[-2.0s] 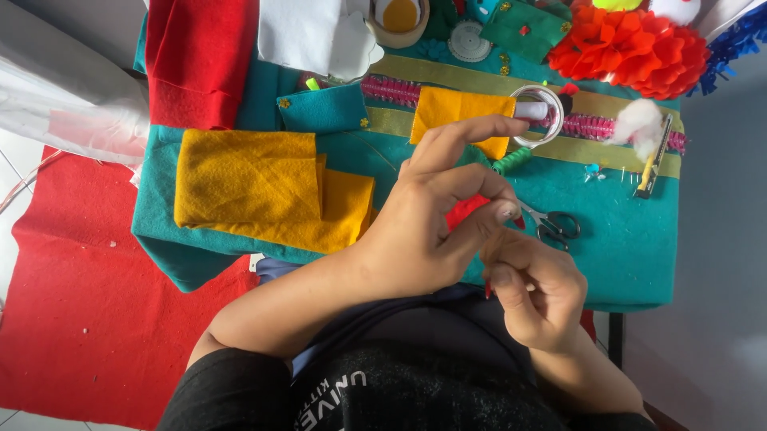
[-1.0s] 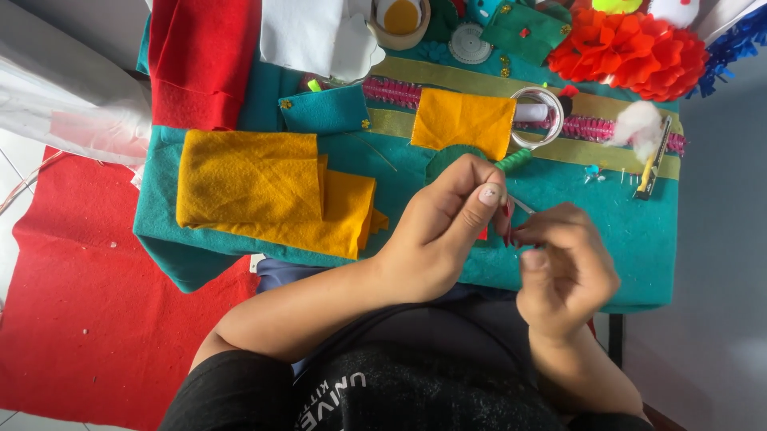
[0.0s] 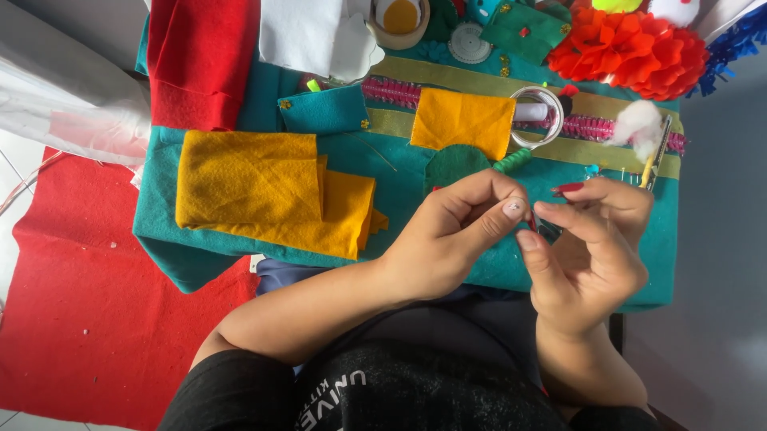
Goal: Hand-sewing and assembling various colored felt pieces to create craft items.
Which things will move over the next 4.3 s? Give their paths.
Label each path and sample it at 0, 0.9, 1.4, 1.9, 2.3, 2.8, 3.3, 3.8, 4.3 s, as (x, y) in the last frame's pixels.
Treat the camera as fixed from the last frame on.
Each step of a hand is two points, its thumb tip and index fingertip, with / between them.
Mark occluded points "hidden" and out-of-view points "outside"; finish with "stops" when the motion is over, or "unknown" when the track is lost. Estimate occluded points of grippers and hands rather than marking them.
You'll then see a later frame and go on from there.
black-handled scissors: (543, 225) (543, 225) (543, 224) (601, 205) (580, 236) stops
right hand: (529, 232)/(544, 207) (572, 225)/(568, 216) (550, 244)/(562, 223) (603, 232)/(622, 208) (585, 251)/(606, 229) (583, 245)/(610, 231) stops

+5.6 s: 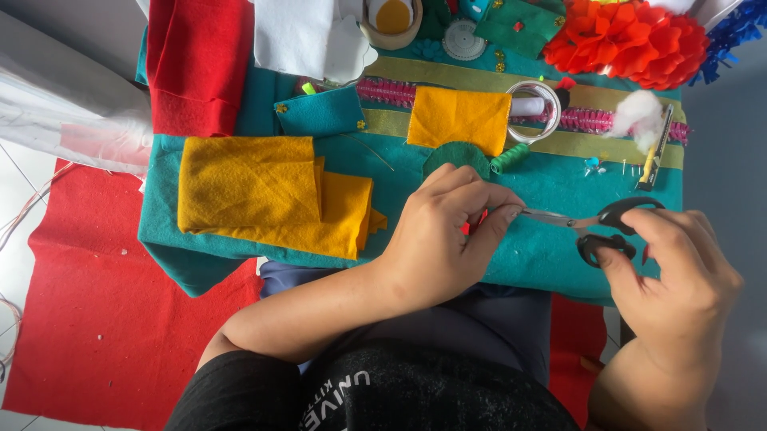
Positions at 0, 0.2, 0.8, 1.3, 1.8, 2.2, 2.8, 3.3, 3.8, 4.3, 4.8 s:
black-handled scissors: (585, 224) (587, 225) (596, 223) (613, 242) (554, 246) (685, 283) (622, 278) (659, 273) (659, 298) (670, 271) (631, 220)
sewing needle with green thread: hidden hidden hidden hidden (540, 235) (542, 239) (545, 243) (551, 238) (550, 233) (548, 220) hidden
left hand: (512, 209)/(518, 206) (512, 208)/(521, 208) (513, 210)/(520, 210) (522, 210)/(523, 222) (533, 225)/(534, 229) (539, 238)/(546, 239) (539, 244)/(542, 237) (543, 236)/(541, 236) (540, 226)/(536, 230) (539, 234)/(541, 216) (536, 220)/(539, 219)
right hand: (597, 228)/(626, 219) (603, 228)/(629, 221) (603, 226)/(633, 222) (580, 260)/(617, 230) (535, 287)/(552, 257) (596, 252)/(642, 233) (558, 241)/(597, 221) (575, 227)/(625, 221) (572, 250)/(664, 256) (569, 223)/(668, 225) (578, 242)/(625, 192)

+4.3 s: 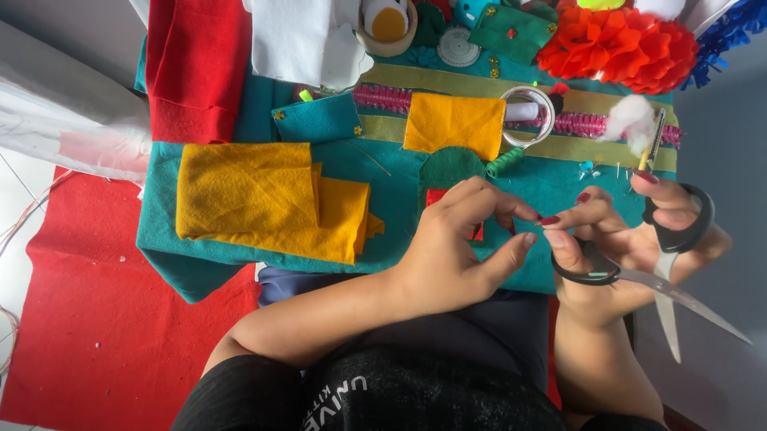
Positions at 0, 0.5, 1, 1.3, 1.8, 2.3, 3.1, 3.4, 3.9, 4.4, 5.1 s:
black-handled scissors: (659, 273) (622, 223) (597, 226) (589, 219) (581, 217) (580, 217) (580, 217) (577, 218) (580, 216) (586, 217) (575, 184)
left hand: (531, 237)/(532, 219) (528, 224)/(531, 223) (514, 206)/(513, 205) (516, 210)/(514, 212) (517, 209)/(516, 211) (520, 213)/(519, 214) (523, 215)/(525, 209) (521, 214)/(525, 204) (520, 213)/(527, 203) (524, 213)/(528, 202) (494, 173)/(500, 172)
right hand: (561, 226)/(655, 228) (570, 245)/(616, 196) (611, 227)/(636, 224) (599, 215)/(626, 214) (597, 218)/(613, 218) (601, 219)/(611, 219) (599, 226)/(608, 214) (593, 222)/(605, 215) (597, 221)/(607, 214) (611, 224)/(614, 220) (578, 206)/(580, 213)

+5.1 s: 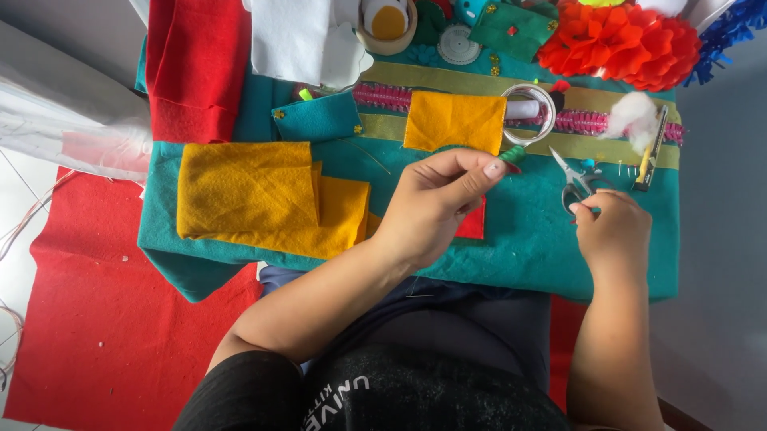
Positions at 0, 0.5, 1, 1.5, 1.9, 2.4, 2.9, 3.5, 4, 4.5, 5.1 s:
black-handled scissors: (575, 182) (554, 129) stops
folded red felt square: (470, 220) (470, 220) (470, 220) (470, 220) (463, 154) (465, 171) (457, 169) (457, 168) (459, 172) (459, 170) (459, 180)
dark green felt pouch with rounded flap: (453, 158) (453, 158) (453, 158) (453, 158) (453, 158) (463, 147) (455, 155) (454, 162) (457, 170) stops
sewing needle with green thread: hidden hidden hidden (555, 209) (605, 229) hidden hidden hidden (492, 208) stops
left hand: (493, 171)/(500, 170) (362, 95)/(366, 107) (394, 206)/(395, 211) (434, 215)/(433, 221) (444, 176)/(441, 157) (445, 199)/(430, 181) (449, 215)/(430, 180) (440, 213)/(427, 194) (440, 216)/(423, 206) (443, 213)/(428, 196) (443, 220)/(422, 182)
right hand: (578, 204)/(581, 211) (424, 295)/(426, 313) (582, 221)/(583, 209) (653, 222)/(655, 196) (719, 223)/(700, 226) (494, 208)/(517, 222) (519, 200)/(513, 229) (510, 206)/(497, 209) (494, 215)/(490, 219) (488, 219)/(487, 223) (494, 211)/(488, 203)

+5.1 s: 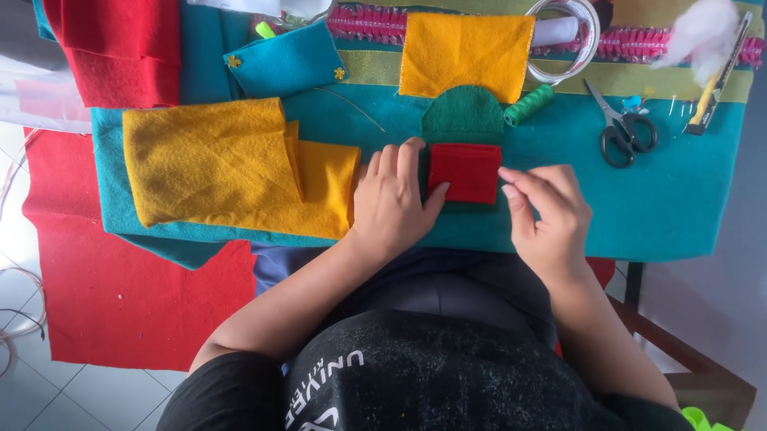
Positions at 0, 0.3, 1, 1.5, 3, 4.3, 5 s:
folded red felt square: (465, 174) (467, 173) (466, 172) (466, 169) (465, 165) (454, 169) (471, 206)
dark green felt pouch with rounded flap: (463, 133) (463, 133) (463, 133) (456, 134) (443, 123) (429, 121) (462, 155)
sewing needle with green thread: (502, 181) (472, 203) hidden hidden (508, 184) hidden hidden
left hand: (445, 189)/(419, 146) (443, 191)/(444, 151) (427, 186)/(448, 179) (446, 190)/(467, 182) (444, 184)/(466, 172) (437, 182)/(434, 132) (461, 220)/(469, 163)
right hand: (509, 183)/(502, 174) (481, 199)/(468, 198) (447, 213)/(455, 183) (448, 205)/(449, 197) (513, 194)/(515, 187) (518, 202)/(516, 203) (502, 196)/(503, 199)

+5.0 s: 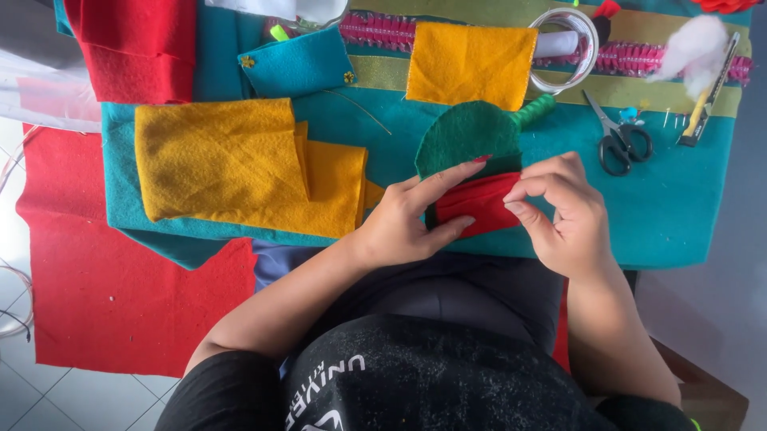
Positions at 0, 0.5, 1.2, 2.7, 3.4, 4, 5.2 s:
folded red felt square: (478, 205) (478, 201) (514, 168) (509, 176) (517, 176) (526, 178) (535, 190)
dark green felt pouch with rounded flap: (470, 156) (468, 155) (480, 126) (472, 135) (477, 138) (484, 139) (500, 141)
left hand: (467, 219)/(477, 163) (468, 212)/(482, 180) (495, 195)/(527, 169) (488, 213)/(511, 182) (485, 218)/(520, 184) (494, 227)/(530, 189) (476, 246)/(542, 192)
right hand: (506, 197)/(508, 200) (507, 185)/(511, 187) (505, 217)/(500, 217) (493, 231)/(505, 229) (497, 229)/(503, 232) (503, 230)/(522, 232) (514, 238)/(514, 243)

